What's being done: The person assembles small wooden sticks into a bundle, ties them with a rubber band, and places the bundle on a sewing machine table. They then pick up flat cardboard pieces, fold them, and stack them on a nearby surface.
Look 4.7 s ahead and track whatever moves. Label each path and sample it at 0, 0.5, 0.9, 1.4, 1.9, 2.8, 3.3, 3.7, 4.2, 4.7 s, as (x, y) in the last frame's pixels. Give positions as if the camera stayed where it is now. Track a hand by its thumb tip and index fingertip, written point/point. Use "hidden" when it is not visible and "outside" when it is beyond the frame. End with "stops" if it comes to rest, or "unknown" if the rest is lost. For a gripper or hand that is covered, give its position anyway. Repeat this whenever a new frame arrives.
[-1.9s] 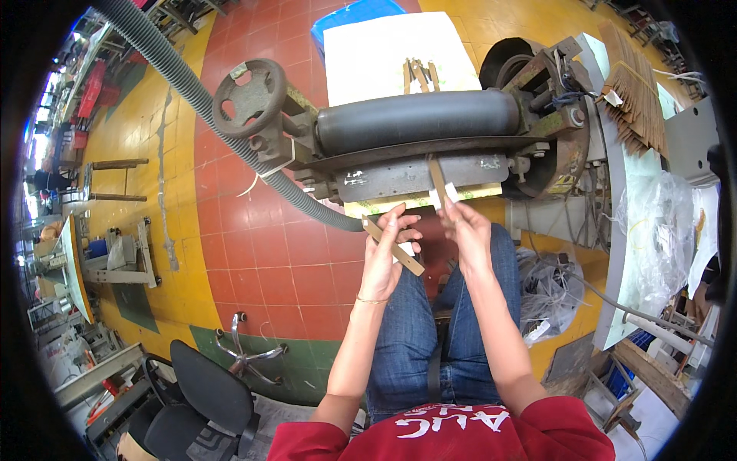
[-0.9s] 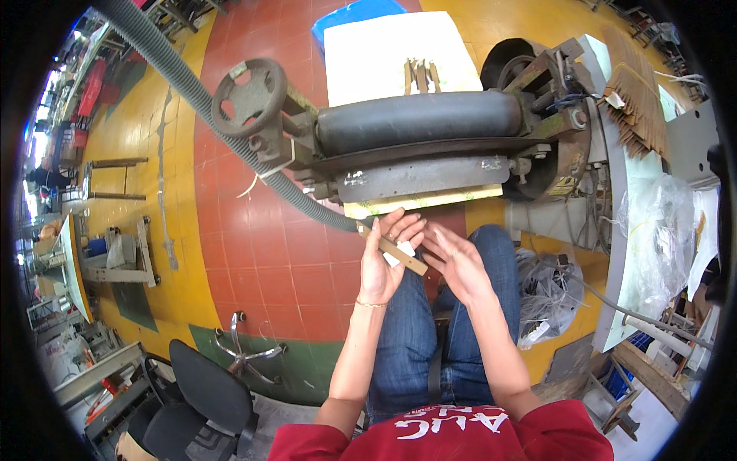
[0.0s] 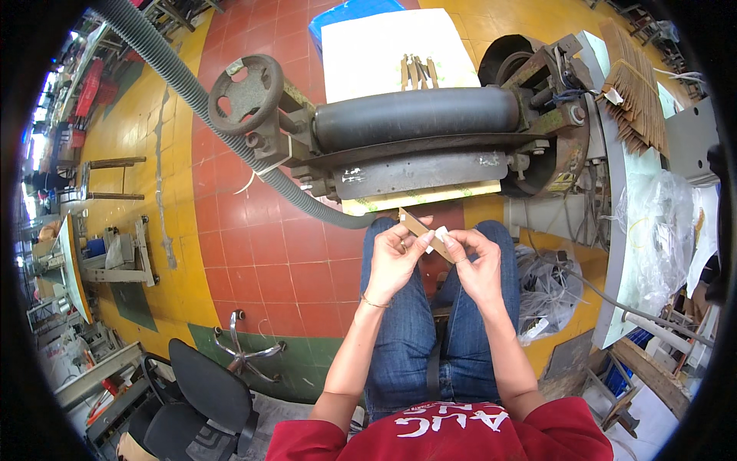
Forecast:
brown strip with white tab: (427, 236) (431, 225) (442, 168) hidden hidden hidden hidden hidden hidden hidden
bunch of brown strips: (418, 73) (418, 73) (418, 73) (418, 73) (418, 73) (408, 82) outside hidden (454, 432) (466, 422)
left hand: (429, 235)/(429, 218) (436, 225)/(425, 199) (412, 233)/(408, 216) (403, 261)/(403, 255) (395, 264)/(396, 258) (394, 261)/(395, 256) (446, 271)/(450, 262) (257, 270)/(311, 210) (469, 376)/(487, 338) (465, 390)/(492, 357)
right hand: (447, 241)/(448, 236) (440, 248)/(437, 250) (446, 185)/(435, 183) (463, 108)/(451, 93) (400, 78)/(428, 45) (410, 67)/(424, 57) outside (124, 51)/(176, 19) (434, 361)/(449, 325) (489, 376)/(488, 353)

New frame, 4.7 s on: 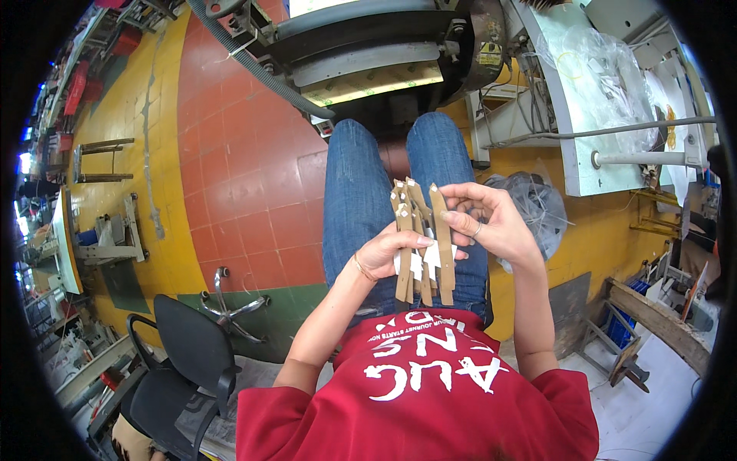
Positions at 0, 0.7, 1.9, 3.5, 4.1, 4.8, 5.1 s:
left hand: (426, 241)/(454, 214) (398, 234)/(427, 207) (369, 199)/(441, 201) (421, 217)/(427, 209) (426, 218)/(430, 216) (392, 203)/(448, 211) (391, 208)/(445, 218)
right hand: (447, 214)/(443, 197) (708, 286)/(705, 303) (425, 248)/(431, 222) (440, 236)/(443, 212) (464, 230)/(462, 213) (424, 242)/(431, 218) (424, 260)/(435, 247)

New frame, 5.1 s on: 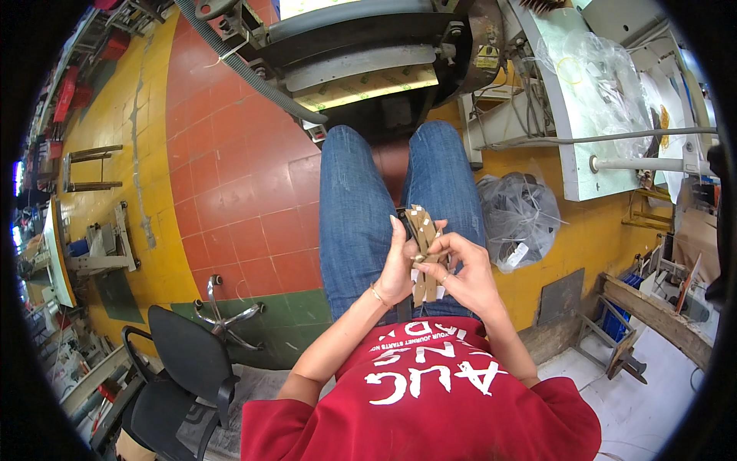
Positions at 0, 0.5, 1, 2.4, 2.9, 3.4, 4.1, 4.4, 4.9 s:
bunch of brown strips: (425, 254) (434, 258) (434, 263) (405, 259) (405, 255) (411, 250) (423, 273) stops
left hand: (390, 217)/(444, 224) (405, 218)/(445, 223) (420, 224)/(448, 231) (420, 253)/(425, 232) (415, 242)/(421, 227) (382, 209)/(432, 217) (426, 261)/(449, 264) (425, 260)/(439, 249) (432, 272)/(443, 254)
right hand: (425, 268)/(436, 255) (439, 268)/(445, 230) (442, 261)/(445, 233) (471, 242)/(475, 243) (585, 48)/(589, 46) (456, 203)/(458, 178) (449, 253)/(444, 234) (448, 247)/(444, 227) (442, 254)/(443, 229)

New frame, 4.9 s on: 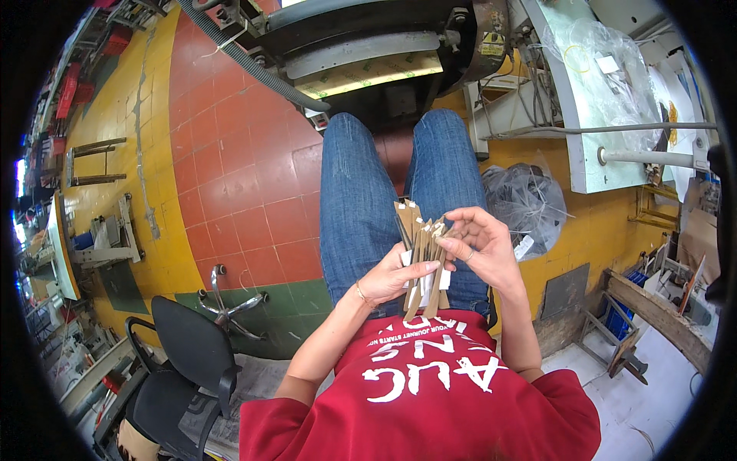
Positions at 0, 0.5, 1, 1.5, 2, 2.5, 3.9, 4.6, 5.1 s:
bunch of brown strips: (424, 260) (427, 265) (425, 261) (430, 267) (425, 263) (420, 272) (441, 269) (434, 285) (431, 272)
left hand: (435, 263)/(446, 244) (435, 263)/(453, 252) (439, 260)/(440, 223) (440, 260)/(448, 234) (430, 246)/(441, 230) (421, 240)/(439, 233) (426, 243)/(457, 245) (402, 227)/(446, 234) (422, 239)/(442, 228)
right hand: (445, 245)/(446, 219) (457, 259)/(463, 249) (460, 262)/(465, 251) (455, 263)/(463, 251) (454, 261)/(455, 235) (453, 278)/(451, 262) (457, 259)/(454, 216) (461, 307)/(447, 271) (451, 280)/(440, 228)

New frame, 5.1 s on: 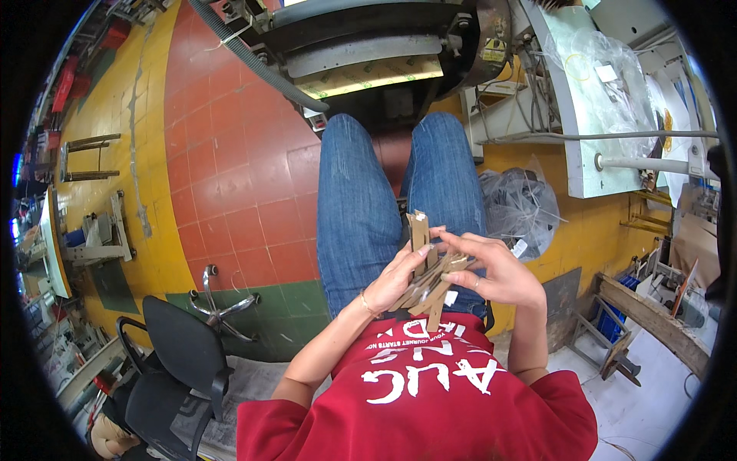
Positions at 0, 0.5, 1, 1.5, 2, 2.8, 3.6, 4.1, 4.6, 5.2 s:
bunch of brown strips: (431, 274) (422, 265) (438, 275) (429, 310) (433, 303) (426, 317) (402, 230) (536, 105) (618, 165) (570, 67)
left hand: (421, 241)/(441, 231) (418, 226)/(431, 209) (425, 246)/(456, 248) (415, 295)/(454, 288) (443, 297)/(458, 280) (440, 302)/(456, 302) (392, 205)/(417, 212) (536, 48)/(549, 84) (638, 130)/(635, 157) (557, 10)/(573, 36)
right hand: (451, 282)/(440, 231) (441, 271)/(435, 243) (453, 268)/(443, 229) (452, 304)/(414, 272) (450, 296)/(416, 256) (413, 290)/(394, 261) (446, 220)/(425, 210) (560, 115)/(545, 116) (625, 188)/(618, 191) (629, 116)/(630, 111)

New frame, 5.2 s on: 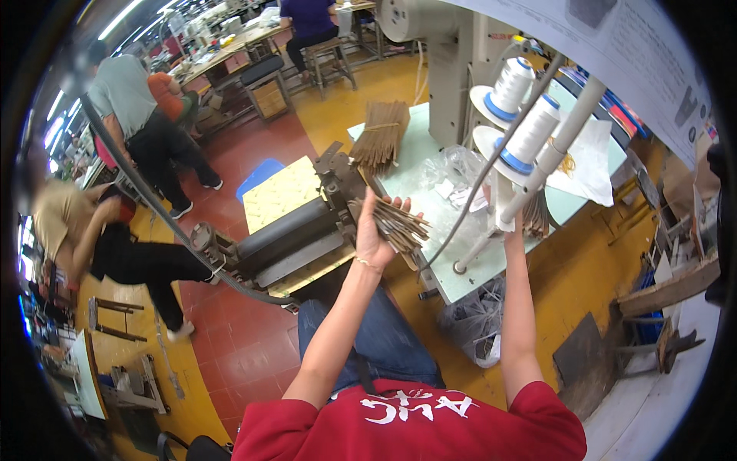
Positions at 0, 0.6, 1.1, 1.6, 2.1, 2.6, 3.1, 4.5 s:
bunch of brown strips: (393, 224) (438, 189) (439, 190) (427, 186) (436, 187) (439, 189) stops
left hand: (367, 190)/(385, 200) (433, 164)/(439, 168) (438, 165)/(443, 166) (417, 161)/(429, 162) (437, 166)/(441, 168) (437, 166)/(443, 165) (445, 169)/(450, 173) (444, 165)/(455, 166)
right hand: (491, 197)/(493, 190) (482, 191)/(484, 184) (449, 201)/(452, 185) (480, 189)/(483, 181) (456, 195)/(457, 188) (453, 198)/(457, 187) (456, 198)/(456, 200) (456, 198)/(459, 198)

